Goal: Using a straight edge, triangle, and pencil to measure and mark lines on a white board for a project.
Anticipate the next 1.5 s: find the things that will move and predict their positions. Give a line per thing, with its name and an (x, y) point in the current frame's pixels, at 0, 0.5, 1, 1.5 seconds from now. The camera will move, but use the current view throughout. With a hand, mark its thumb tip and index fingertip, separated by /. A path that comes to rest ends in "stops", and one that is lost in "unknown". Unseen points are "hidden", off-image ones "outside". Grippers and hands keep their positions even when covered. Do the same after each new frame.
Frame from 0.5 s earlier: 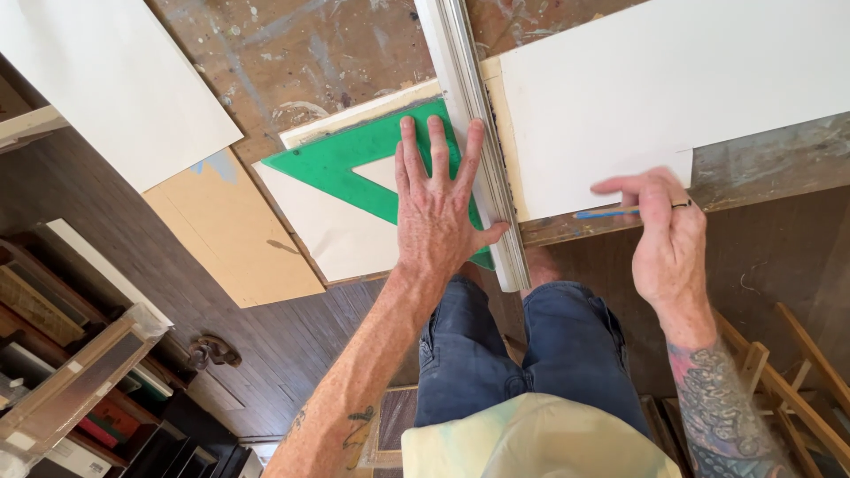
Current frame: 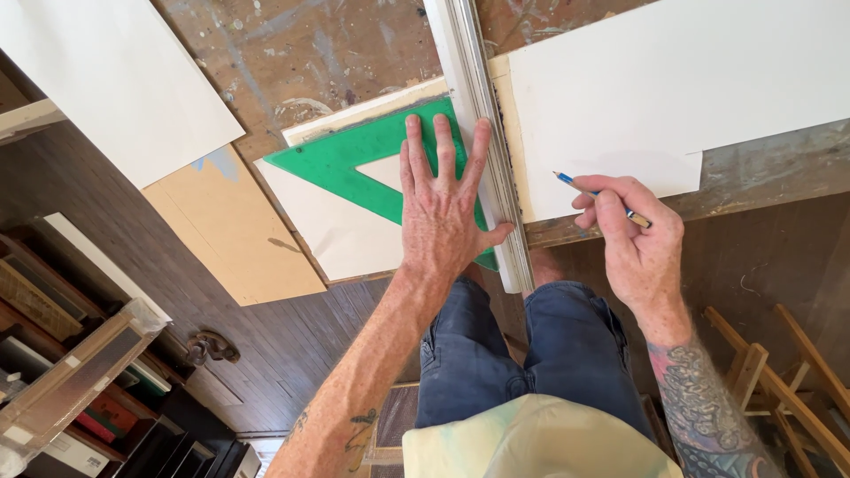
blue pencil: (603, 199) (608, 217) (557, 269) (544, 276)
left hand: (513, 231)/(484, 122) (511, 232)/(484, 123) (513, 232)/(483, 121) (484, 217)/(473, 118)
right hand: (605, 190)/(577, 186) (591, 218)/(568, 225) (517, 270)/(529, 269) (514, 277)/(526, 272)

